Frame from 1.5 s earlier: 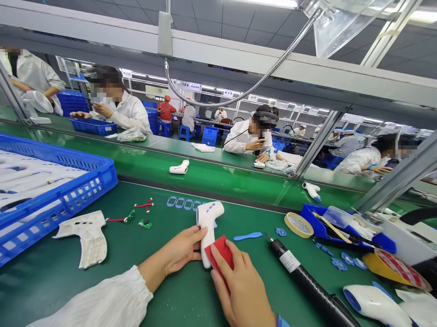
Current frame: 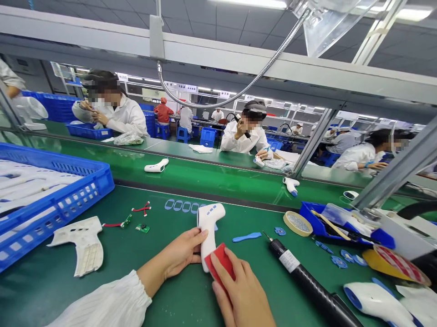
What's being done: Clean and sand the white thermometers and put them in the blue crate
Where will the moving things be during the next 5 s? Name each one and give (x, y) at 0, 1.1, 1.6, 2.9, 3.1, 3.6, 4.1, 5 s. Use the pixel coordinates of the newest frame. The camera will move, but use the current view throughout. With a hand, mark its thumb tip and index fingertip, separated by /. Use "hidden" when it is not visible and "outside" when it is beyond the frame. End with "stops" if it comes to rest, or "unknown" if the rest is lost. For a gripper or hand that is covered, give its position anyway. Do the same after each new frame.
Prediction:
red and grey sandpaper sheet: (220, 263) (251, 235) (216, 232) (213, 232) (208, 243) stops
left hand: (209, 228)/(213, 229) (205, 226)/(209, 230) (204, 224)/(211, 231) (200, 219)/(218, 237) (198, 219)/(218, 241) (198, 219)/(217, 241) (200, 219)/(217, 241) (201, 222)/(216, 241)
right hand: (216, 270)/(208, 247) (256, 221)/(233, 222) (218, 235)/(216, 229) (215, 238)/(212, 237) stops

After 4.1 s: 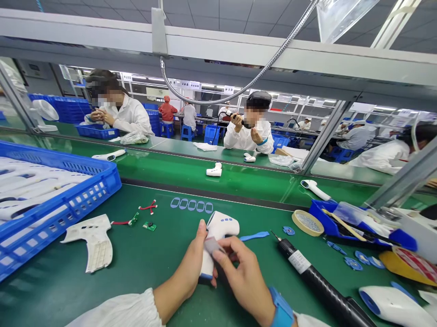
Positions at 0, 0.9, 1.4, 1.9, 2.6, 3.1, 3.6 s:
red and grey sandpaper sheet: (214, 246) (217, 247) (217, 243) (219, 233) (215, 252) (217, 246) (219, 234)
left hand: (206, 220)/(223, 242) (208, 222)/(223, 242) (206, 220)/(222, 235) (206, 221)/(220, 234) (206, 220)/(221, 237) stops

